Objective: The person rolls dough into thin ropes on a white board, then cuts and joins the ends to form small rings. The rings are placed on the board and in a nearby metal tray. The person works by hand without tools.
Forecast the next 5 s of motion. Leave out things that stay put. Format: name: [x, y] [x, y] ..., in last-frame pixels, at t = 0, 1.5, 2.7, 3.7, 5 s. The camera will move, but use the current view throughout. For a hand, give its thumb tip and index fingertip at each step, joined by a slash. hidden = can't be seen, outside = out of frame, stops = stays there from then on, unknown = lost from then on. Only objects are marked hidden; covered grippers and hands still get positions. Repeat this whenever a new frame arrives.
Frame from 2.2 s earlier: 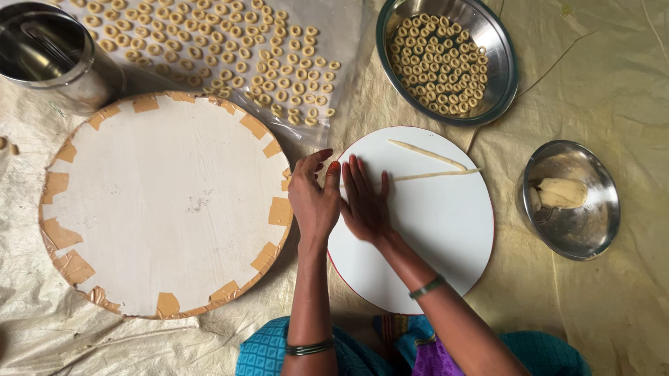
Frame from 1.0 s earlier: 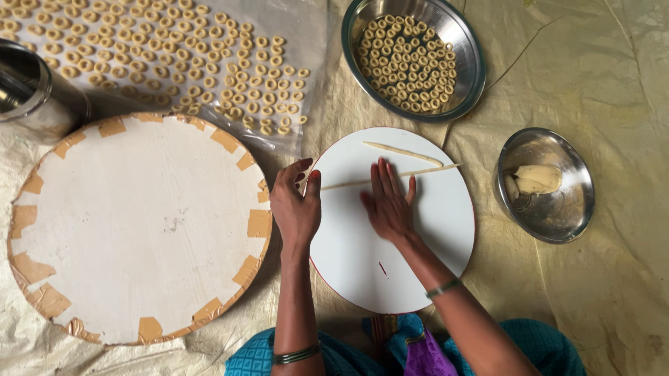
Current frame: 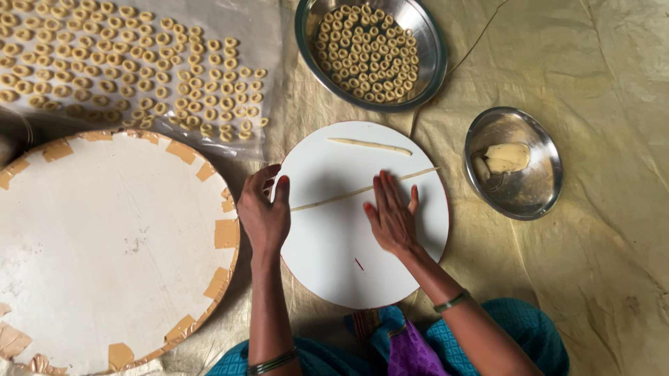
right hand: [368, 203]/[379, 176] [412, 189]/[424, 163] [388, 200]/[398, 171] [371, 193]/[381, 164] [347, 204]/[356, 173]

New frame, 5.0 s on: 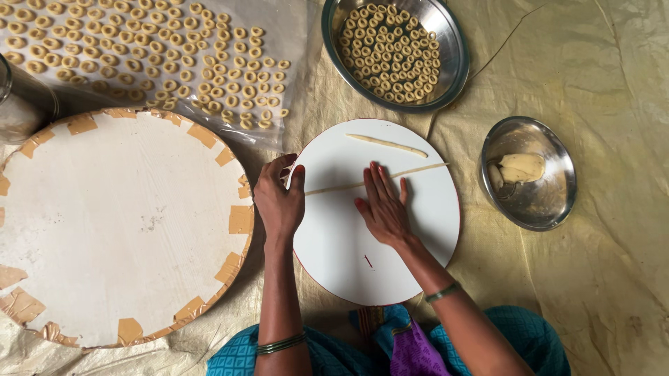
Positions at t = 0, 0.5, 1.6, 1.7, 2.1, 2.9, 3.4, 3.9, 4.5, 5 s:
long thin dough rope: [366, 183] [372, 181] [371, 179] [368, 178] [368, 185] [363, 174] [368, 173] [368, 185] [374, 191] [375, 206]
left hand: [300, 169]/[292, 156] [293, 163]/[286, 151] [270, 161]/[272, 151] [271, 161]/[272, 151] [268, 159]/[269, 151] [269, 162]/[271, 154] [275, 162]/[276, 155] stops
right hand: [360, 199]/[371, 169] [344, 202]/[355, 171] [316, 203]/[326, 170] [307, 209]/[315, 174] [308, 217]/[316, 184] [319, 197]/[333, 166] [343, 181]/[356, 153] [364, 205]/[374, 174] [390, 205]/[402, 176] [370, 231]/[380, 196]

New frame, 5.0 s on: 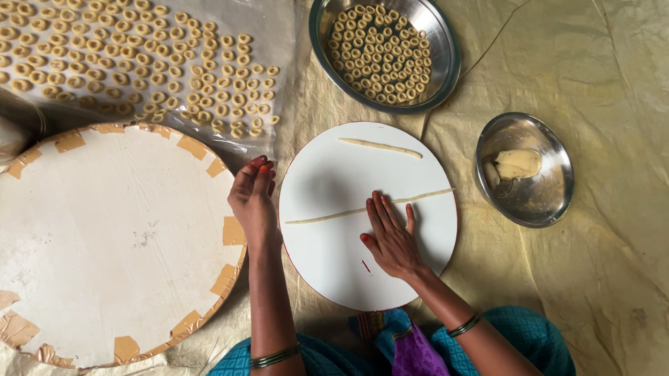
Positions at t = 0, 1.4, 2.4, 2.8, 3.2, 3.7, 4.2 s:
long thin dough rope: [367, 209] [373, 206] [372, 209] [373, 190] [378, 211] [373, 193] [372, 195]
right hand: [362, 234]/[372, 199] [415, 217]/[427, 188] [427, 170]/[437, 147] [377, 142]/[387, 112] [379, 190]/[385, 157] [341, 163]/[347, 131] [343, 168]/[349, 134]

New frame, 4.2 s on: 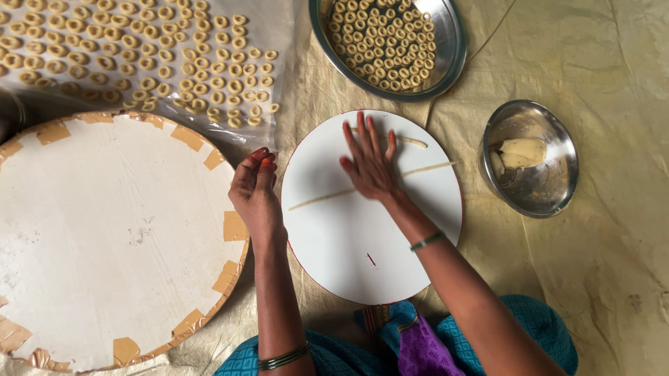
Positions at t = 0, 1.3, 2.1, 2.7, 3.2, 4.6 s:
long thin dough rope: [371, 186] [370, 202] [368, 198] [361, 177] [364, 174] [378, 205]
left hand: [266, 162]/[267, 151] [253, 160]/[261, 160] [250, 164]/[249, 155] [244, 166]/[241, 155] [242, 167]/[240, 157] [255, 165]/[255, 156]
right hand: [341, 158]/[347, 123] [308, 203]/[313, 166] [291, 208]/[291, 170] [266, 194]/[266, 153] [283, 162]/[282, 124] [373, 198]/[376, 166]

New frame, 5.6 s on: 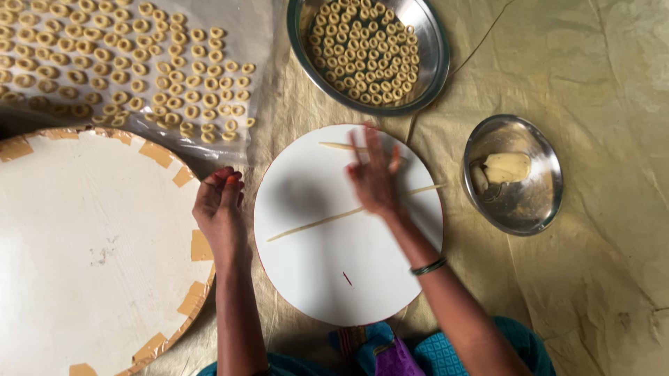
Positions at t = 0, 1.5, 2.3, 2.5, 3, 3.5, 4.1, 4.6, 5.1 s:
long thin dough rope: [355, 211] [342, 190] [342, 187] [347, 200] [347, 194] [348, 197] [352, 198] [354, 192] [361, 211]
left hand: [233, 180]/[232, 172] [225, 181]/[225, 172] stops
right hand: [344, 165]/[351, 133] [272, 165]/[278, 128] [254, 185]/[257, 145] [264, 225]/[265, 184] [307, 198]/[312, 160] [348, 222]/[352, 190] [336, 157]/[345, 123] [337, 142]/[347, 109] [345, 191]/[347, 159]

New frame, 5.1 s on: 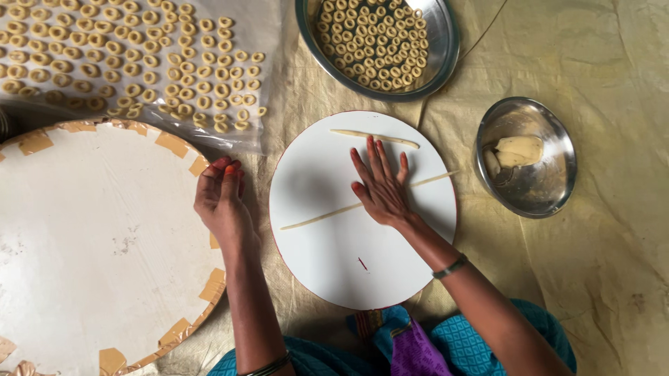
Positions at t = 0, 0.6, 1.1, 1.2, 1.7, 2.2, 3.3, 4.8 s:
long thin dough rope: [368, 202] [367, 195] [359, 179] [358, 180] [362, 192] [359, 188] [359, 192] [365, 200]
right hand: [352, 181]/[354, 149] [342, 179]/[343, 144] [322, 142]/[326, 107] [316, 144]/[320, 110] [323, 177]/[324, 142] [291, 193]/[289, 152] [274, 195]/[273, 155] [378, 172]/[378, 139]

